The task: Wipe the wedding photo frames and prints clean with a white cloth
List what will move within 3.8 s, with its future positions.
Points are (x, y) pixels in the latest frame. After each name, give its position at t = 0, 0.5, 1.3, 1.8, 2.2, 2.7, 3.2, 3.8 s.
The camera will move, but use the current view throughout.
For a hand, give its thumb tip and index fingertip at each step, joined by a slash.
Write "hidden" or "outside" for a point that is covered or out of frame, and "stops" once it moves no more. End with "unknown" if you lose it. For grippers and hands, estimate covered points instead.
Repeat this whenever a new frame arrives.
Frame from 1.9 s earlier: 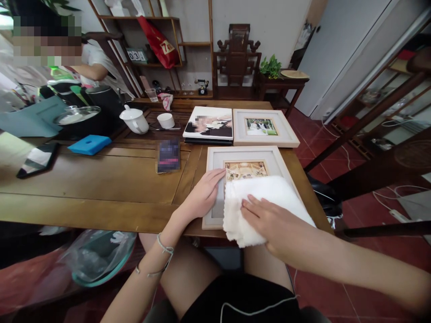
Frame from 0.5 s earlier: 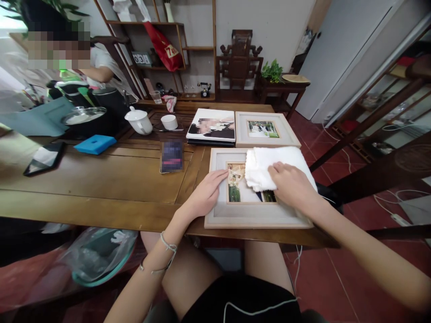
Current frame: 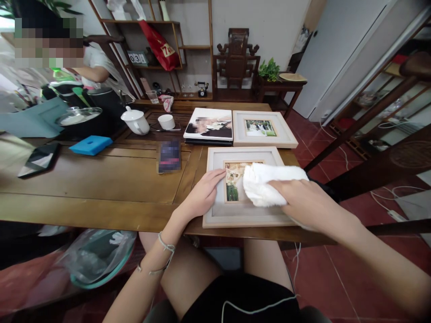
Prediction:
white cloth: (273, 183) (270, 175) (265, 155) (247, 226) (267, 197) (255, 211) (277, 197) (272, 160)
right hand: (288, 199)/(271, 193) (276, 191)/(264, 184) (263, 172)/(254, 154) (259, 257)/(236, 219) (282, 219)/(266, 197) (255, 231)/(235, 209) (281, 223)/(254, 199) (271, 177)/(260, 158)

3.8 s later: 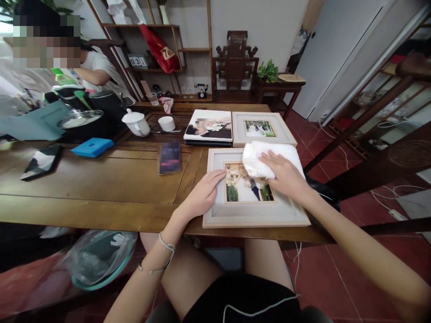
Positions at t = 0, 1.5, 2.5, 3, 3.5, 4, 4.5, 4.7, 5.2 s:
white cloth: (271, 160) (277, 174) (277, 153) (234, 153) (277, 156) (255, 206) (257, 166) (250, 191) (275, 156)
left hand: (216, 186)/(230, 174) (216, 186)/(231, 174) (216, 186)/(231, 176) (217, 186)/(231, 176) (217, 186)/(232, 175) (216, 184)/(227, 170) (217, 185)/(226, 166) (218, 185)/(224, 164) (216, 186)/(227, 168)
right hand: (270, 176)/(259, 158) (277, 190)/(266, 178) (275, 166)/(267, 154) (240, 169)/(219, 163) (268, 168)/(261, 162) (254, 223)/(235, 208) (254, 183)/(244, 163) (243, 207)/(235, 190) (272, 172)/(264, 157)

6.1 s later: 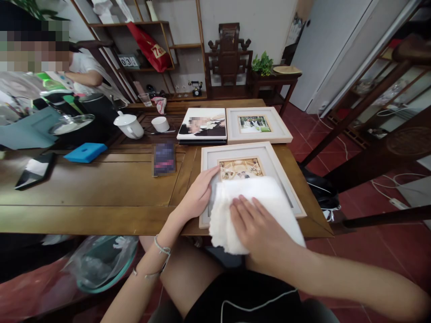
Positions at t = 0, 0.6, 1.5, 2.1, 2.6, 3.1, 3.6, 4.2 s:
white cloth: (253, 213) (269, 143) (239, 142) (246, 177) (264, 158) (248, 201) (253, 158) (271, 183)
left hand: (212, 184)/(221, 168) (211, 186)/(223, 169) (210, 185)/(225, 176) (211, 184)/(223, 176) (218, 184)/(226, 175) (214, 183)/(223, 171) (215, 183)/(222, 169) (211, 181)/(203, 161)
right hand: (247, 230)/(230, 207) (267, 161)/(257, 142) (241, 157)/(227, 141) (242, 196)/(229, 178) (261, 175)/(249, 158) (252, 220)/(229, 203) (248, 177)/(234, 162) (297, 200)/(264, 187)

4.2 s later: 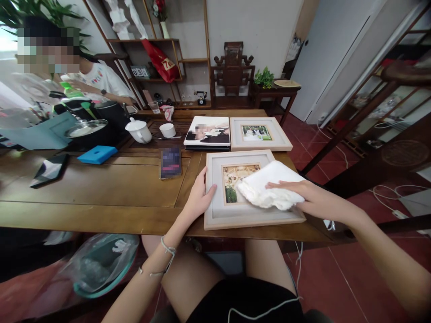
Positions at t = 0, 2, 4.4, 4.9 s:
white cloth: (273, 187) (300, 206) stops
framed wedding photo with golden arch: (246, 185) (236, 138) (279, 131) (265, 130)
framed wedding photo with green garden: (257, 133) hidden hidden (220, 185)
left hand: (215, 184)/(208, 165) (196, 125)/(206, 129) unknown
right hand: (297, 204)/(266, 191) (323, 141)/(291, 142) (308, 137)/(307, 136) unknown

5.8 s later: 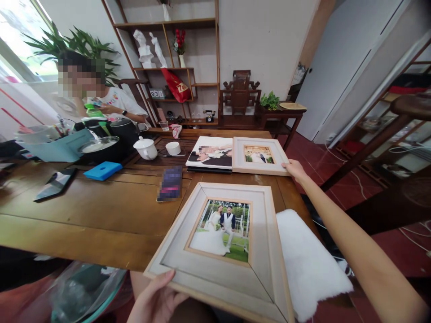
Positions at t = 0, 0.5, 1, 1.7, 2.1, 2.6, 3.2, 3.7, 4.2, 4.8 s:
white cloth: (310, 260) (310, 260) (308, 266) (322, 232) (300, 234) (302, 237) (307, 243) stops
framed wedding photo with green garden: (222, 231) (220, 227) (222, 228) (241, 226) (243, 227) (244, 228) (241, 224) (241, 225) (241, 221) (241, 221)
left hand: (182, 271)/(176, 244) (179, 272)/(175, 245) (179, 271)/(178, 247) (212, 267)/(196, 242) (205, 265)/(191, 246) (208, 229)/(208, 212) (207, 230)/(210, 212) (203, 235)/(216, 216) (207, 216)/(217, 203) (208, 219)/(218, 201)
right hand: (280, 160)/(282, 159) (301, 196)/(290, 183) (321, 282)/(290, 257) (338, 221)/(314, 216) (325, 227)/(298, 213) (320, 234)/(308, 219) (325, 239)/(317, 225) (325, 238)/(316, 223) (324, 238)/(313, 222) (325, 239)/(317, 223)

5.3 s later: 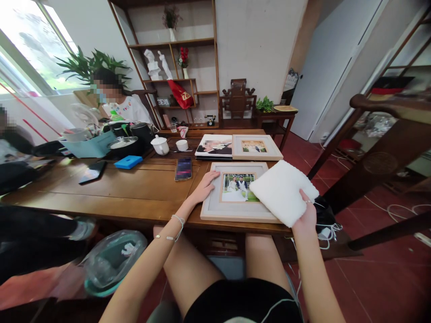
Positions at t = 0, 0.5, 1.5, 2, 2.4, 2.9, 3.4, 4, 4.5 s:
white cloth: (284, 192) (274, 153) (266, 161) (245, 195) (259, 173) (259, 173) (231, 205) (263, 165) (249, 204)
right hand: (298, 192)/(291, 184) (281, 171)/(280, 157) (265, 173)/(256, 160) (257, 210)/(235, 197) (253, 186)/(245, 173) (257, 187)/(247, 175) (231, 221)/(218, 204) (260, 177)/(251, 166) (268, 217)/(241, 208)

